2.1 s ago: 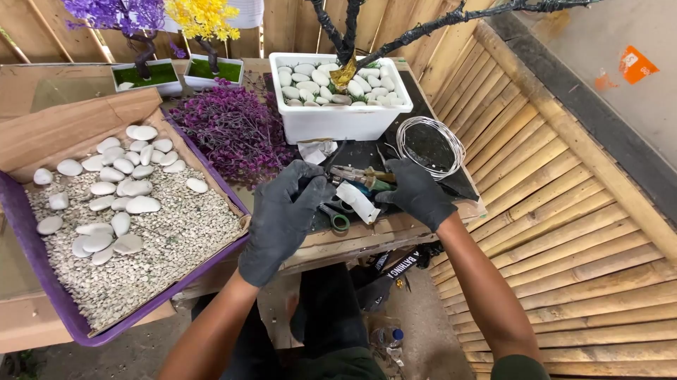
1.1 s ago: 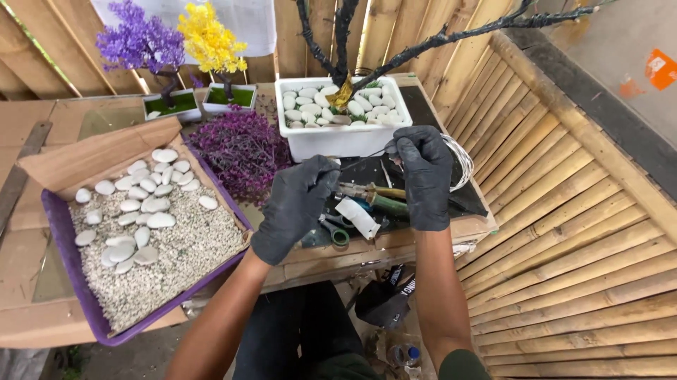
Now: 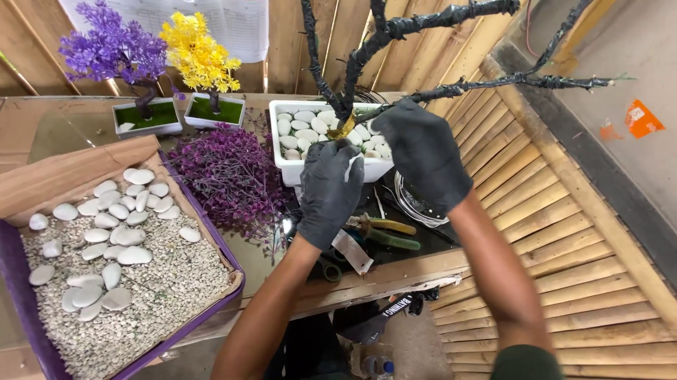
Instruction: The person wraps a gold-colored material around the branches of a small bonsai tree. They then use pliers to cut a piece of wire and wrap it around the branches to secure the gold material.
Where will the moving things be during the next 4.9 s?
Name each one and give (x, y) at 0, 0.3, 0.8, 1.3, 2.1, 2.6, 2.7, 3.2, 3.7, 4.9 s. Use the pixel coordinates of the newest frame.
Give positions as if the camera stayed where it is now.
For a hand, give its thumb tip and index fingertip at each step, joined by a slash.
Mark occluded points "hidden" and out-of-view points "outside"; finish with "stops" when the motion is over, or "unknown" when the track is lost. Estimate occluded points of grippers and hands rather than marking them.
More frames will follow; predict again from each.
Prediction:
left hand: (357, 160)/(357, 152) (356, 158)/(355, 153) (348, 154)/(347, 148) (340, 145)/(334, 133) (332, 126)/(326, 111) (333, 123)/(328, 117) (333, 121)/(330, 110) (334, 120)/(331, 111) (342, 121)/(335, 113) (333, 111)/(331, 104)
right hand: (382, 120)/(377, 125) (376, 115)/(368, 91) (363, 116)/(357, 85) (349, 113)/(346, 91) (347, 114)/(349, 95) (351, 114)/(350, 94) (352, 112)/(349, 92) (353, 111)/(348, 94) (349, 116)/(349, 95) (337, 116)/(347, 98)

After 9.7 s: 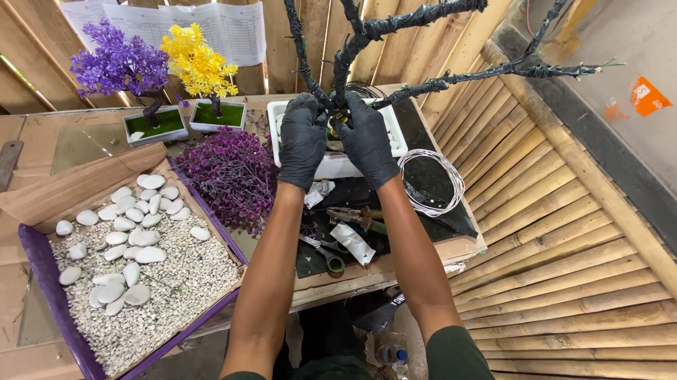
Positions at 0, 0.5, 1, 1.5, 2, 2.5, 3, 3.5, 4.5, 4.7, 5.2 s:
short thin black wire: hidden hidden hidden hidden hidden hidden (358, 132) (345, 130) (347, 124) (346, 120) (341, 116)
left hand: (327, 112)/(318, 101) (326, 107)/(325, 104) (329, 105)/(326, 103) (336, 113)/(334, 106) (332, 111)/(329, 106) (343, 110)/(335, 103) (337, 119)/(329, 104) (334, 126)/(329, 105) (334, 121)/(331, 107) (330, 118)/(329, 105) (325, 117)/(330, 106)
right hand: (332, 113)/(334, 100) (330, 114)/(333, 100) (330, 116)/(334, 101) (332, 114)/(337, 100) (332, 115)/(337, 100) (333, 111)/(339, 99) (398, 129)/(372, 134) (366, 120)/(352, 127) (362, 122)/(373, 115) (361, 118)/(370, 113) (348, 109)/(356, 99)

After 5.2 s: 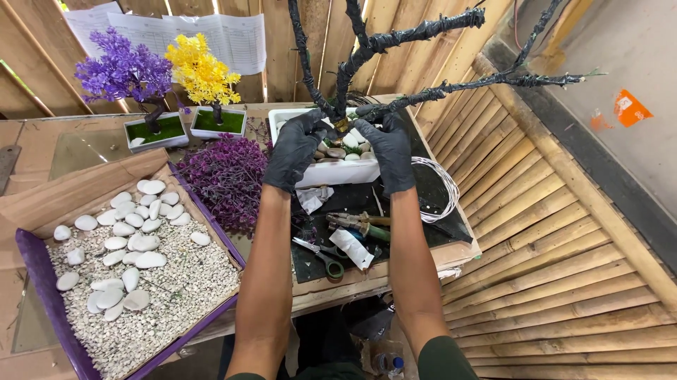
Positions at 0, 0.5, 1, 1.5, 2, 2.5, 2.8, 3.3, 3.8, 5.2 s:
short thin black wire: (343, 123) (342, 123) hidden hidden hidden hidden hidden hidden hidden (319, 113)
left hand: (327, 124)/(332, 113) (329, 127)/(331, 113) (331, 124)/(331, 114) (328, 120)/(325, 113) (326, 120)/(326, 114) (325, 121)/(326, 116) (325, 119)/(324, 114) (325, 114)/(325, 110) (330, 115)/(329, 110) (314, 116)/(313, 123)
right hand: (350, 117)/(358, 107) (348, 105)/(353, 104) (348, 106)/(351, 108) (349, 101)/(355, 103) (343, 109)/(348, 108) (336, 127)/(344, 117) (337, 127)/(344, 113) (337, 133)/(344, 122) (327, 126)/(333, 119) (331, 129)/(336, 118)

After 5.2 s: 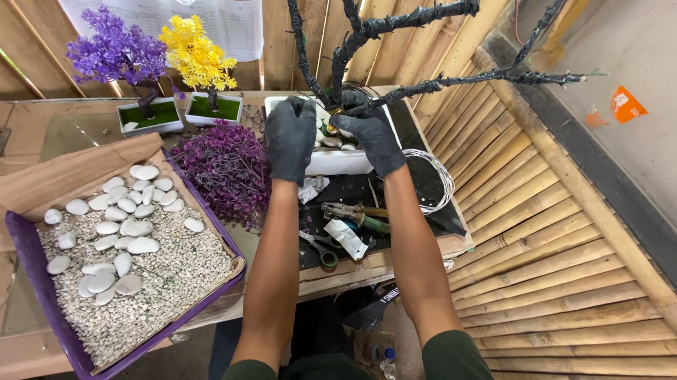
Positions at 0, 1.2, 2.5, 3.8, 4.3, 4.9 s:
short thin black wire: (315, 101) (325, 106) (341, 94) (351, 102) (349, 104) hidden
left hand: (310, 104)/(309, 112) (315, 95)/(321, 92) (343, 107)/(330, 102) (346, 108)/(334, 108) (349, 114)/(335, 102) (346, 109)/(335, 99)
right hand: (327, 117)/(332, 107) (332, 112)/(338, 95) (352, 75)/(352, 74) (365, 88)/(364, 89) (368, 88)/(368, 88) (374, 98)/(365, 97)

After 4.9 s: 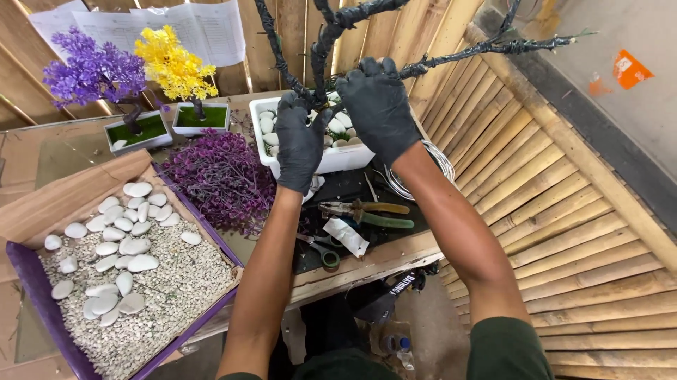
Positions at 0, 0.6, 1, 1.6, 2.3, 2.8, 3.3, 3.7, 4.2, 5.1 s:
left hand: (327, 106)/(315, 96) (324, 104)/(313, 96) (327, 107)/(318, 98) (317, 108)/(316, 100) (319, 111)/(314, 108) (318, 123)/(306, 110) (314, 119)/(306, 107) (313, 109)/(306, 100) (319, 113)/(306, 106) (317, 131)/(307, 117)
right hand: (355, 92)/(346, 91) (348, 89)/(344, 110) (333, 117)/(331, 113) (331, 133)/(327, 116) (327, 142)/(327, 128) (332, 115)/(338, 108) (315, 98)/(321, 101) (319, 96)/(320, 95) (328, 106)/(323, 99) (325, 95)/(330, 100)

